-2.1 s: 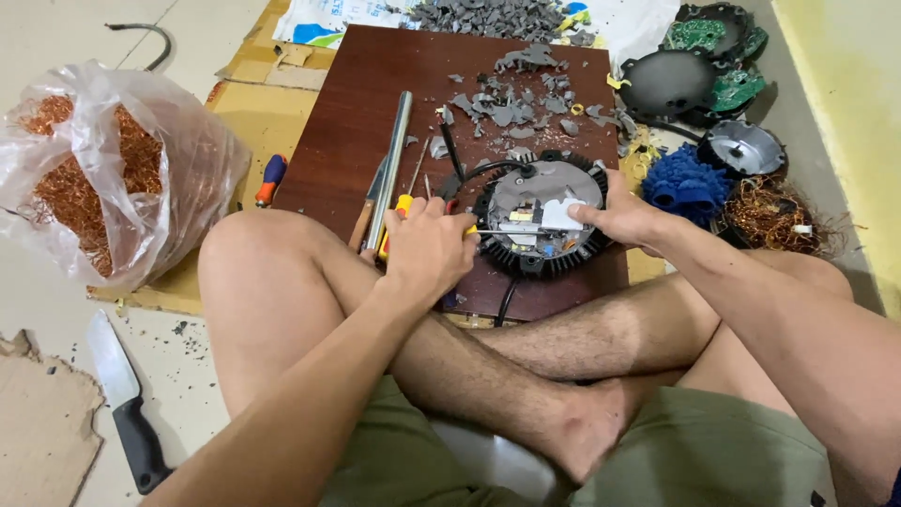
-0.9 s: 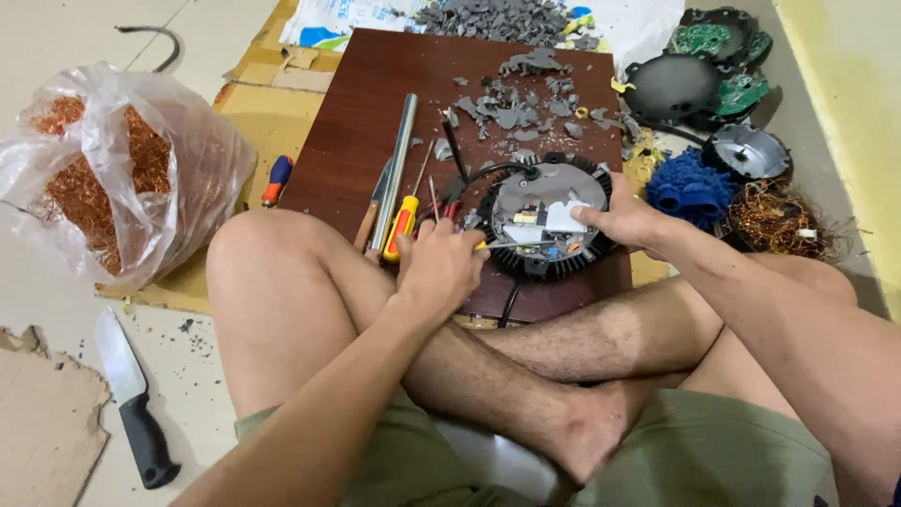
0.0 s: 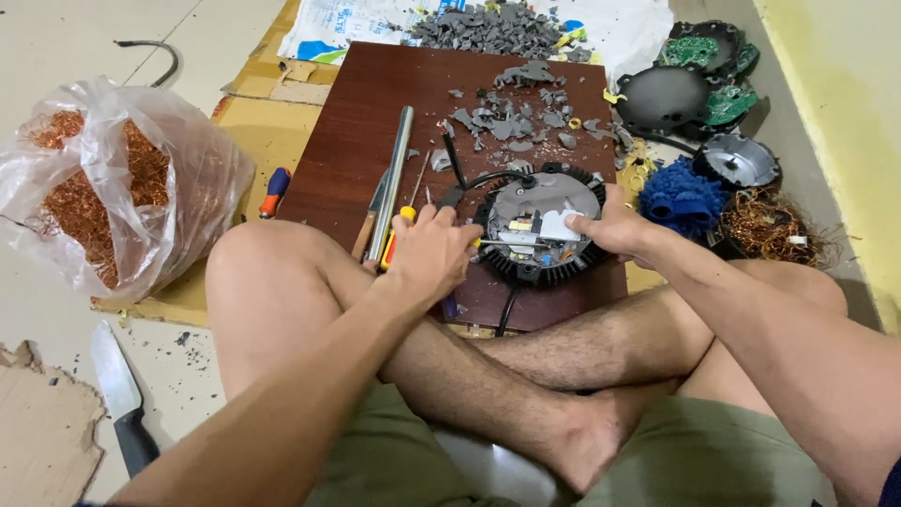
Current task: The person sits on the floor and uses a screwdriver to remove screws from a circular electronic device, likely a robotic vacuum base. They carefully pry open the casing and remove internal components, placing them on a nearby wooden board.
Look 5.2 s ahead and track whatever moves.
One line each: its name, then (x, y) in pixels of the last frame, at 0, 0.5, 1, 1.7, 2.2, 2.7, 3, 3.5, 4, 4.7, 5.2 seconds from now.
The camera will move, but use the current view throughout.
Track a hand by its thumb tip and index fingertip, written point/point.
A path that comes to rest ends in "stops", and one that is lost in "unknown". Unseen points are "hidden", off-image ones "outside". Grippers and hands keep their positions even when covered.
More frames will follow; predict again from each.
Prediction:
yellow and red screwdriver: (472, 242) (508, 288) (512, 289) (511, 292) (510, 301) (505, 299) (502, 286) stops
left hand: (469, 248)/(475, 237) (513, 294)/(502, 308) (516, 295)/(507, 310) (516, 298)/(507, 311) (495, 286)/(504, 301) (490, 283)/(501, 301) (510, 293)/(489, 304) (506, 291)/(490, 306) (509, 297)/(481, 290) (503, 288)/(485, 301) (502, 292)/(478, 298)
right hand: (571, 215)/(602, 190) (570, 214)/(605, 190) (564, 215)/(605, 185) (562, 216)/(600, 190) (567, 216)/(602, 197) (556, 221)/(603, 192) (557, 218)/(605, 190) (559, 218)/(604, 193) (555, 219)/(605, 192) (561, 218)/(608, 194) (552, 221)/(602, 190)

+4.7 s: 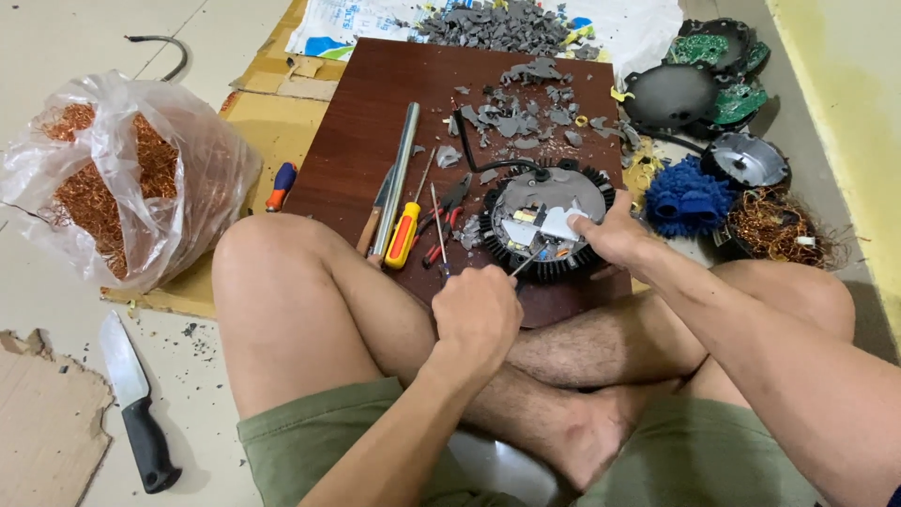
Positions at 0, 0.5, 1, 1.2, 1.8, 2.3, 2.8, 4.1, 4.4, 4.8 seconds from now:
yellow and red screwdriver: (507, 280) (504, 284) (468, 278) stops
left hand: (509, 286)/(491, 299) (508, 290)/(484, 295) (466, 252)/(478, 281) (467, 249)/(480, 276) (469, 249)/(479, 275) stops
right hand: (569, 216)/(616, 192) (560, 219)/(611, 188) (559, 237)/(543, 230) (549, 229)/(541, 234) (554, 233)/(532, 234) (554, 237)/(534, 236) (555, 237)/(535, 234) (556, 236)/(530, 232) (546, 228)/(532, 232) (558, 233)/(539, 234)

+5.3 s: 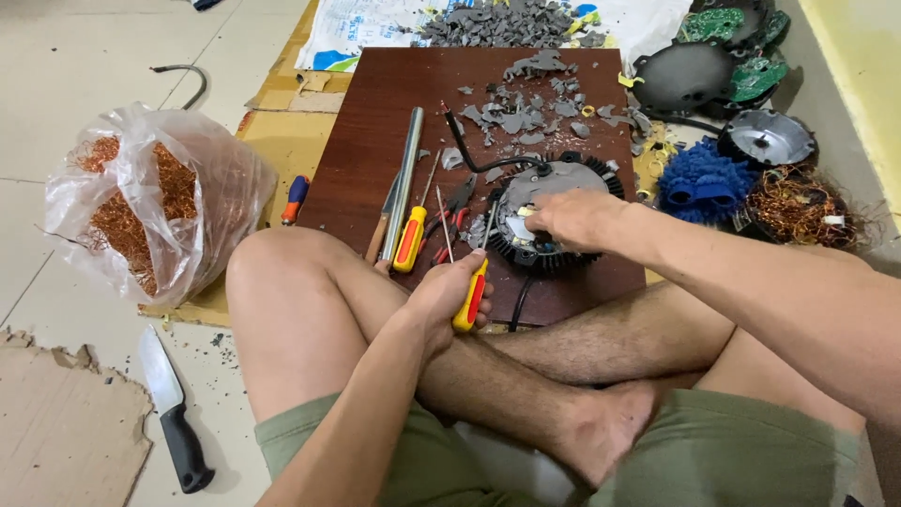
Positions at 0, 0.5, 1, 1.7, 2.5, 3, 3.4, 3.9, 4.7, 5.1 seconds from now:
yellow and red screwdriver: (474, 279) (474, 278) (474, 278) (471, 278) (473, 283) (472, 281) (472, 279) (477, 278) (481, 280) (516, 286)
left hand: (477, 249)/(483, 277) (475, 250)/(480, 276) (477, 249)/(484, 276) (474, 249)/(480, 276) (477, 252)/(483, 278) (475, 252)/(481, 278) (476, 250)/(481, 277) (479, 249)/(483, 275) (491, 256)/(487, 275) (518, 292)/(512, 299)
right hand: (564, 237)/(535, 232) (555, 222)/(541, 224) (566, 227)/(545, 231) (559, 230)/(539, 233) (559, 222)/(540, 232) (553, 225)/(543, 232) (558, 227)/(539, 232) (549, 232)/(543, 231) (629, 177)/(640, 178) (585, 210)/(610, 220)

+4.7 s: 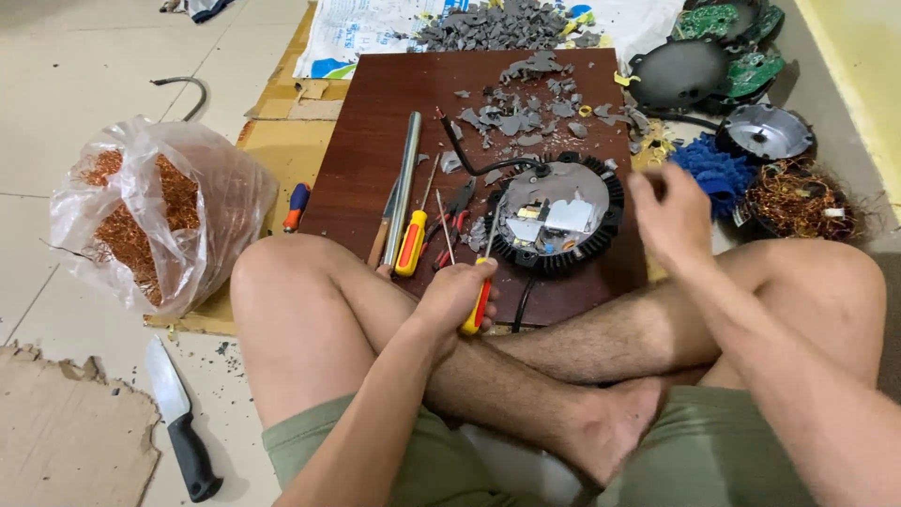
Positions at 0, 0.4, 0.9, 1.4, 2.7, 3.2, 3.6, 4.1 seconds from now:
round black finned electronic device: (555, 213) (562, 214) (551, 213) (546, 214) (515, 219) (594, 184) (568, 204) (566, 205)
yellow and red screwdriver: (480, 284) (514, 289) (513, 290) (513, 293) hidden (532, 252) stops
left hand: (491, 260)/(488, 279) (518, 296)/(513, 303) (527, 301)/(520, 290) (530, 303)/(524, 293) (496, 258)/(522, 257) (493, 268)/(491, 264) (498, 251)/(497, 256) (530, 302)/(522, 309)
right hand: (626, 179)/(637, 179) (583, 212)/(609, 221) (579, 197)/(613, 201) (572, 200)/(610, 205) (529, 260)/(566, 217) (618, 188)/(641, 200) (596, 191)/(608, 210) (535, 298)/(531, 294)

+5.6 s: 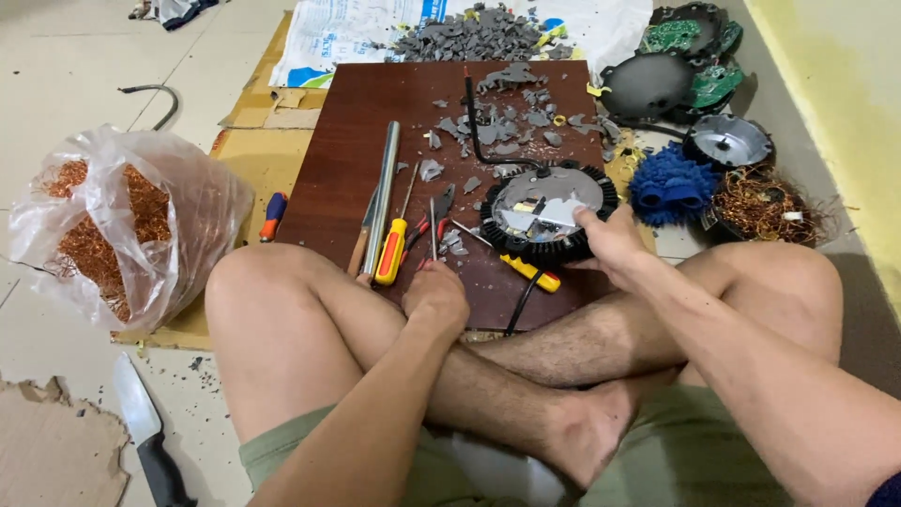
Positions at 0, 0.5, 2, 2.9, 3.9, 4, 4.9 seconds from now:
yellow and red screwdriver: (515, 263) (515, 263) (521, 275) (511, 276) (481, 283) (480, 290) (500, 286)
blue-handled thin screwdriver: (434, 262) (492, 290) (407, 251) stops
left hand: (440, 270)/(430, 273) (498, 298)/(505, 283) (520, 270)/(498, 275) (514, 278)/(490, 278) (491, 298)/(485, 280) (492, 300)/(488, 284) (509, 294)/(507, 282)
right hand: (576, 205)/(608, 211) (577, 206)/(609, 209) (558, 230)/(574, 263) (591, 216)/(606, 220) (572, 208)/(614, 201) (569, 213)/(614, 203) (559, 218)/(606, 202)

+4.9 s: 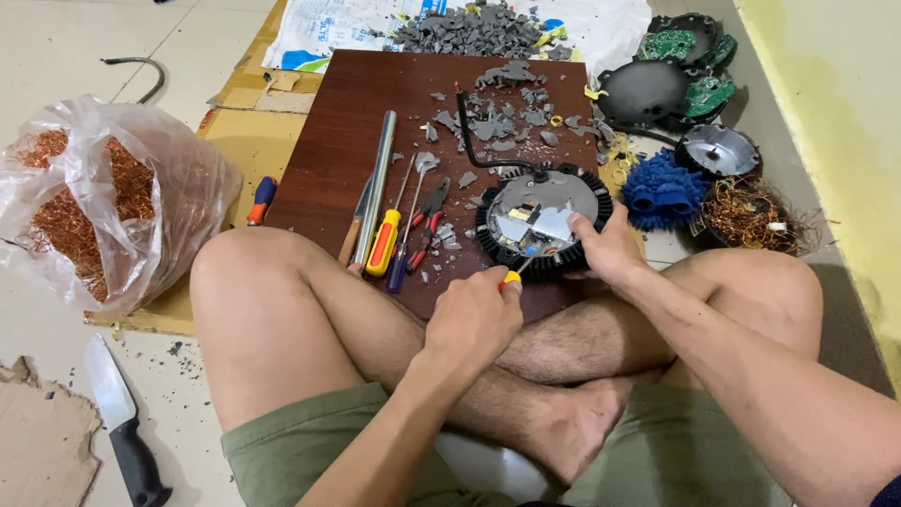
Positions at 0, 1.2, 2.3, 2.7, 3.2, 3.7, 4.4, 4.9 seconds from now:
yellow and red screwdriver: (511, 279) (522, 285) (521, 306) (519, 289) (514, 285) (522, 292) stops
left hand: (511, 289)/(507, 277) (528, 291)/(522, 283) (516, 279)/(529, 311) (518, 290)/(518, 306) (516, 297)/(499, 297) (533, 307)/(517, 301) (538, 316)/(517, 311) (519, 285)/(527, 311)

